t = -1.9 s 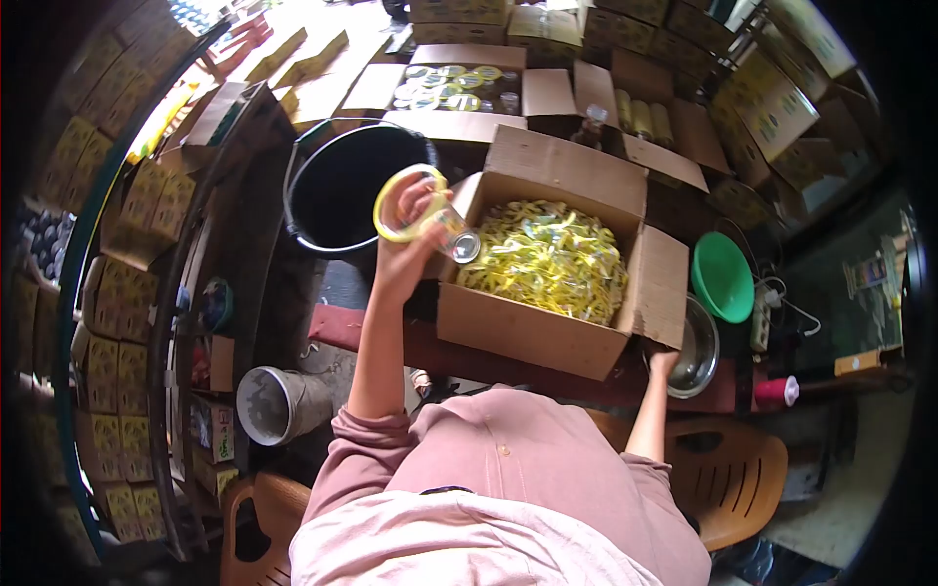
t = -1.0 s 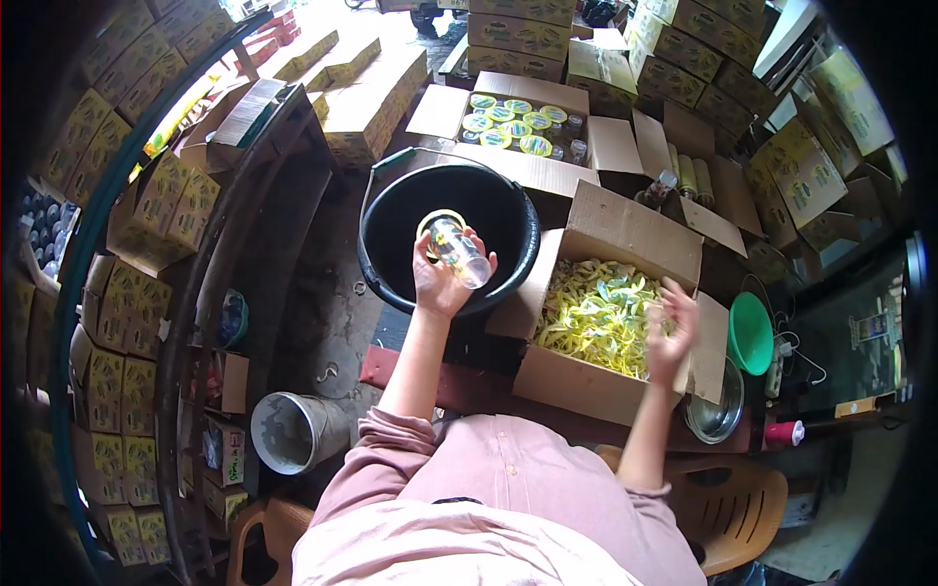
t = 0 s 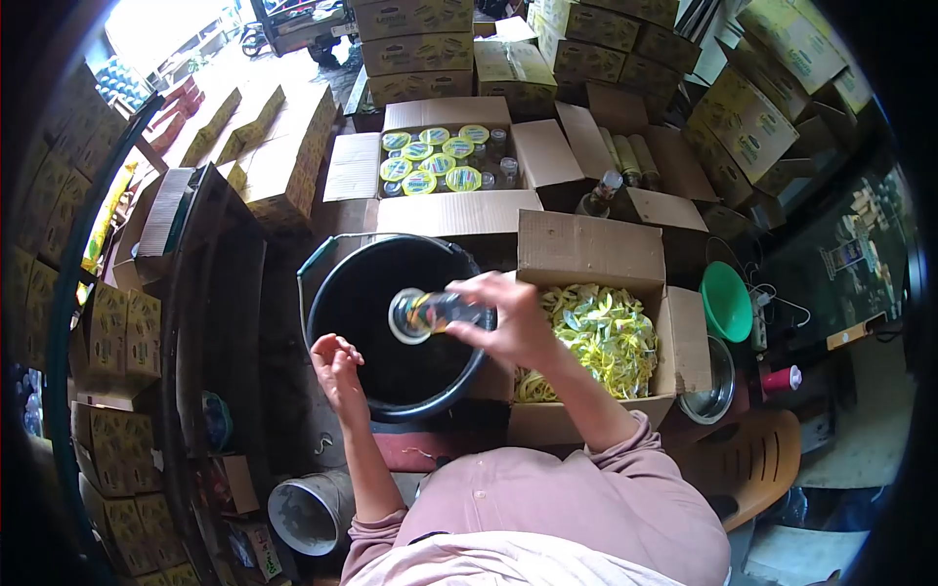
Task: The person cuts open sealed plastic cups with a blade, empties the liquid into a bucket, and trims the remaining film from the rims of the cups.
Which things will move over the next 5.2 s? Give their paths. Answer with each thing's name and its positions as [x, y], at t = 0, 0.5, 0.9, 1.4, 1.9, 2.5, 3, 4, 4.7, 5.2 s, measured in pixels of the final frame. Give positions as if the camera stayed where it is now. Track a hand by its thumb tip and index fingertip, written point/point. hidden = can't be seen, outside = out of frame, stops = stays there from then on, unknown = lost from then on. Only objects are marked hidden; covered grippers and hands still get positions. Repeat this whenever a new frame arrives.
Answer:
clear plastic cup with yellow rim: [437, 312] [617, 172] [608, 182] stops
clear plastic cup with yellow rim: [507, 173] [507, 173] [507, 173] [507, 167] [502, 141] [506, 358] [374, 348] [389, 351] stops
small metal blade: hidden hidden hidden hidden hidden hidden hidden [574, 311] [385, 355] [387, 356]
left hand: [337, 351]/[334, 334] [353, 333]/[346, 322] [362, 332]/[354, 322] [368, 335]/[359, 323] [371, 338]/[360, 319] [499, 358]/[516, 335] [385, 343]/[368, 322] [418, 365]/[392, 339] [421, 369]/[376, 328] [422, 370]/[379, 329]
right hand: [458, 329]/[455, 293] [624, 160]/[634, 149] [606, 176]/[615, 158] [508, 177]/[503, 154] [511, 139]/[507, 123] [535, 417]/[536, 415] [684, 395]/[683, 405] [576, 343]/[587, 315] [422, 384]/[405, 364] [425, 388]/[405, 367]

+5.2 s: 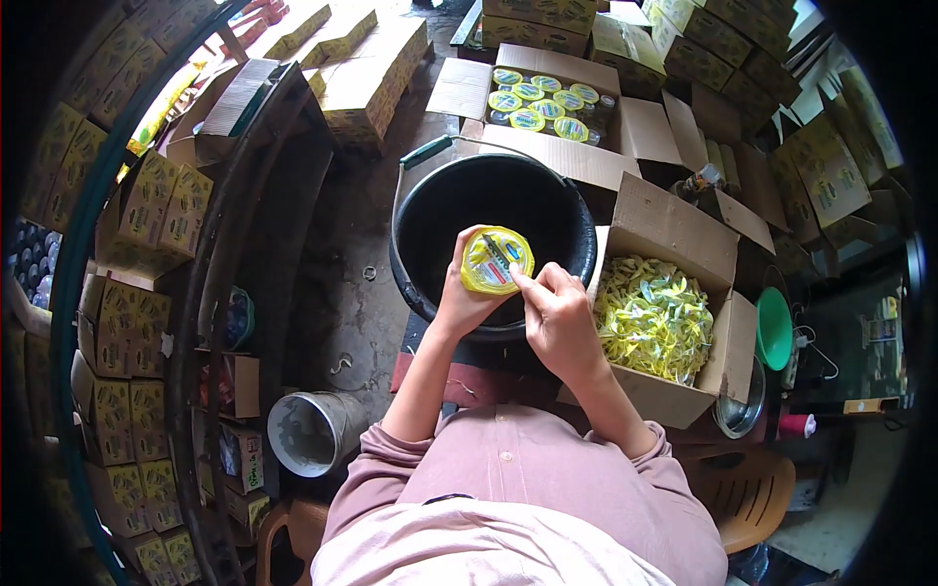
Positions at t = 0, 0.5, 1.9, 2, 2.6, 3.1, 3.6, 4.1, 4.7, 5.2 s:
clear plastic cup with yellow rim: [495, 264] [495, 264] [498, 277] [498, 277] [502, 276] [502, 275] [496, 261] [451, 252] [455, 253] [454, 222]
small metal blade: [500, 258] [500, 258] [523, 269] [523, 269] [509, 270] [534, 261] [586, 236] [597, 259] [613, 262] [613, 264]
left hand: [525, 285]/[491, 231] [525, 289]/[492, 230] [525, 307]/[509, 243] [525, 309]/[508, 243] [526, 307]/[511, 244] [528, 304]/[509, 243] [519, 284]/[505, 239] [476, 270]/[479, 242] [468, 268]/[473, 230] [473, 232]/[481, 189]
right hand: [530, 302]/[516, 273] [531, 300]/[516, 273] [562, 269]/[528, 271] [562, 269]/[527, 272] [556, 266]/[525, 276] [584, 252]/[556, 259] [620, 262]/[609, 242] [608, 286]/[613, 269] [619, 294]/[629, 272] [619, 297]/[627, 275]

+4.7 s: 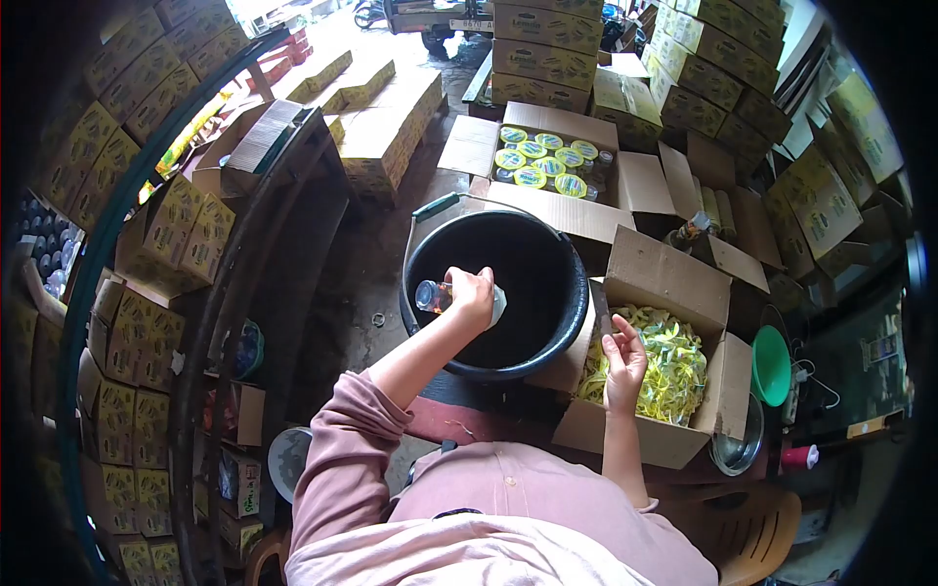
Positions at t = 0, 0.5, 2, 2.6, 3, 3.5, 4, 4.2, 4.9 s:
clear plastic cup with yellow rim: [459, 300] [458, 272] [472, 340] [473, 340] [481, 339] [498, 314] [521, 295] [517, 296] [511, 302]
small metal blade: [601, 308] [600, 310] [596, 312] [601, 310] [603, 314] [611, 314] [607, 291] [569, 293] [547, 285]
left hand: [470, 315]/[476, 280] [475, 282]/[483, 243] [487, 354]/[471, 329] [483, 355]/[472, 325] [487, 352]/[479, 323] [507, 339]/[489, 309] [530, 314]/[520, 277] [538, 323]/[512, 271] [526, 329]/[512, 281]
right hand: [606, 337]/[615, 317] [606, 340]/[614, 319] [601, 339]/[609, 319] [604, 338]/[613, 319] [607, 344]/[615, 326] [610, 346]/[618, 326] [598, 320]/[603, 306] [589, 303]/[586, 297] [573, 296]/[564, 282]

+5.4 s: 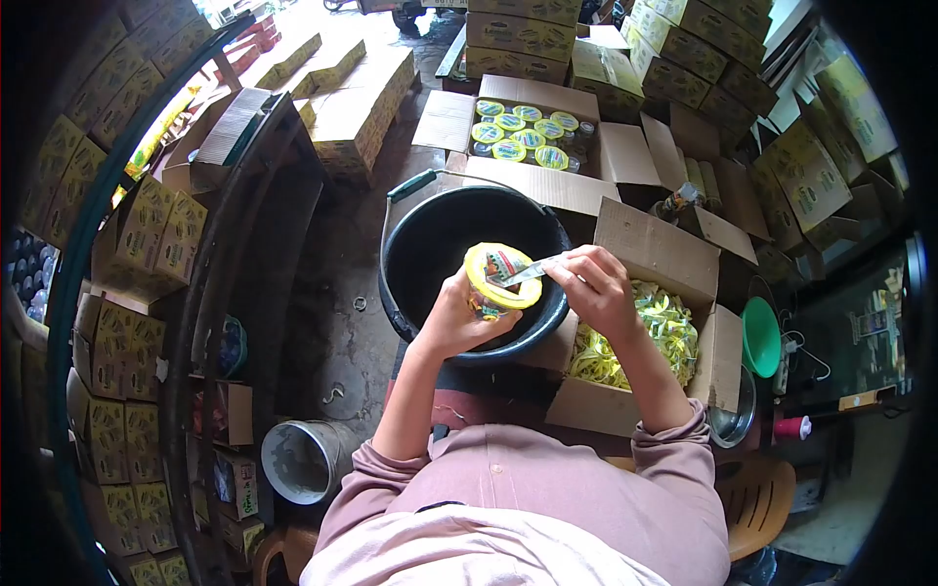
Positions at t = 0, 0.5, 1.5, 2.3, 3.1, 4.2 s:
clear plastic cup with yellow rim: [498, 284] [512, 301] [650, 357] [675, 371] [683, 343] [685, 381]
small metal blade: [531, 272] [539, 274] [684, 345] [696, 345] [704, 329] [702, 342]
left hand: [517, 317]/[510, 271] [527, 338]/[531, 290] [646, 383]/[656, 324] [682, 396]/[689, 365] [683, 371]/[688, 316] [687, 403]/[695, 390]
right hand: [559, 283]/[552, 266] [559, 289]/[554, 274] [694, 358]/[696, 348] [709, 362]/[710, 349] [716, 347]/[717, 334] [708, 354]/[710, 342]

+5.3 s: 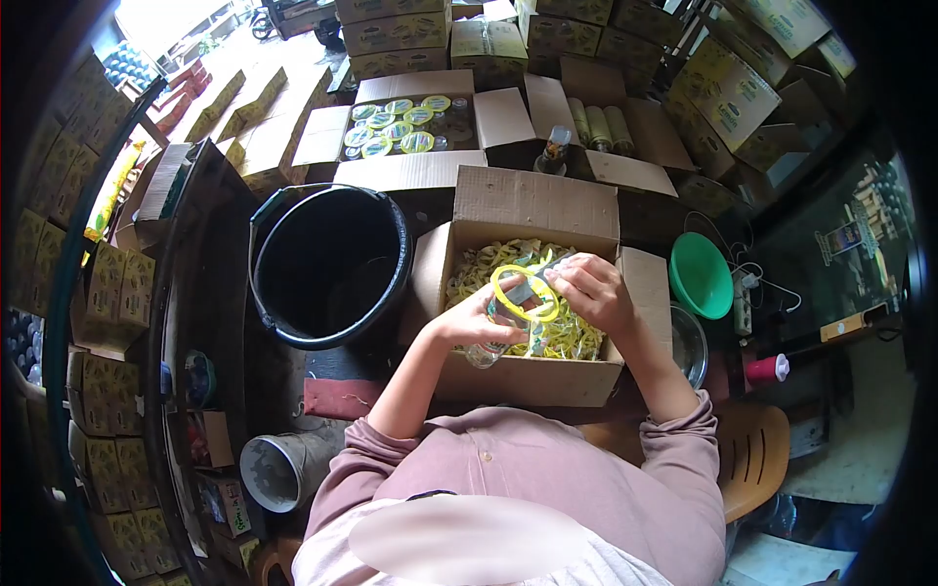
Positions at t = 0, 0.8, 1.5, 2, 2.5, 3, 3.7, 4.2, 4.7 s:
clear plastic cup with yellow rim: [509, 309] [516, 292] [520, 267] [499, 259] [497, 257] [505, 266] [511, 272] [516, 275] [505, 278]
small metal blade: [531, 287] [548, 258] [546, 261] [545, 274] [546, 267] [574, 250] [539, 243] [546, 233] [565, 213]
left hand: [522, 335]/[529, 281] [531, 325]/[539, 284] [514, 283]/[531, 241] [494, 274]/[512, 236] [493, 273]/[507, 230] [506, 289]/[498, 237] [510, 293]/[506, 242] [514, 299]/[511, 247] [510, 308]/[509, 257]
right hand: [561, 291]/[554, 278] [579, 263]/[575, 254] [567, 276]/[559, 263] [580, 288]/[570, 280] [581, 286]/[570, 275] [574, 279]/[583, 256] [549, 271]/[548, 264] [558, 259]/[558, 256] [572, 240]/[573, 236]

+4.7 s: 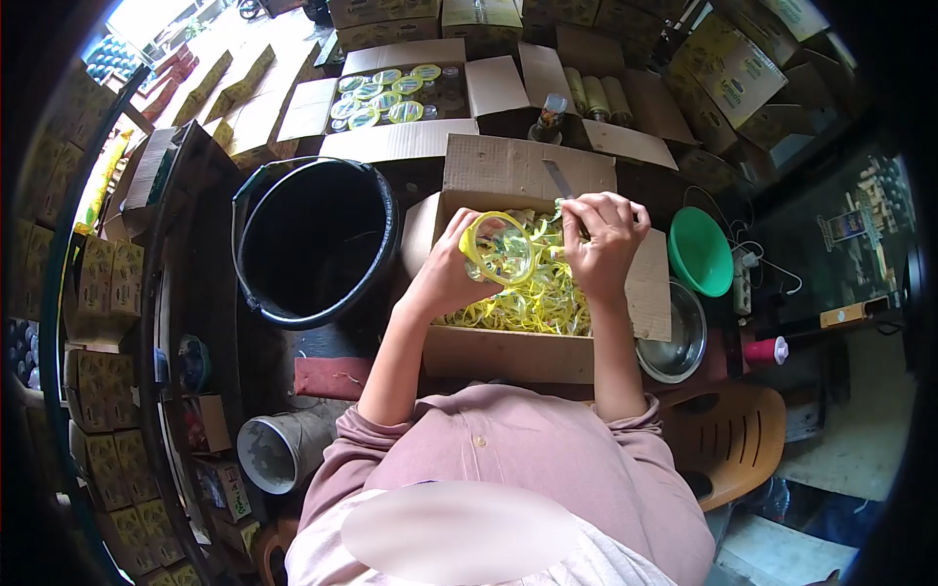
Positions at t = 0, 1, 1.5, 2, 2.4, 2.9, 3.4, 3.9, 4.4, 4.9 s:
clear plastic cup with yellow rim: [495, 251] [489, 243] [495, 248] [499, 255] [505, 263] [495, 253] [504, 260] [523, 280] [512, 250] [518, 256]
small metal blade: [560, 182] [546, 230] [546, 229] [547, 222] [552, 229] [553, 232] [560, 240] [565, 231] [564, 235] [569, 228]
left hand: [501, 282]/[500, 228] [512, 279]/[488, 218] [517, 286]/[489, 213] [515, 295]/[500, 221] [515, 304]/[513, 232] [529, 291]/[496, 213] [529, 305]/[508, 225] [539, 326]/[530, 241] [540, 289]/[515, 215] [541, 298]/[521, 223]
right hand: [567, 210]/[569, 206] [539, 255]/[548, 246] [548, 254]/[552, 240] [549, 253]/[553, 240] [553, 257]/[558, 247] [548, 262]/[558, 257] [554, 268]/[566, 264] [562, 263]/[570, 255] [557, 271]/[565, 268] [564, 264]/[572, 257]

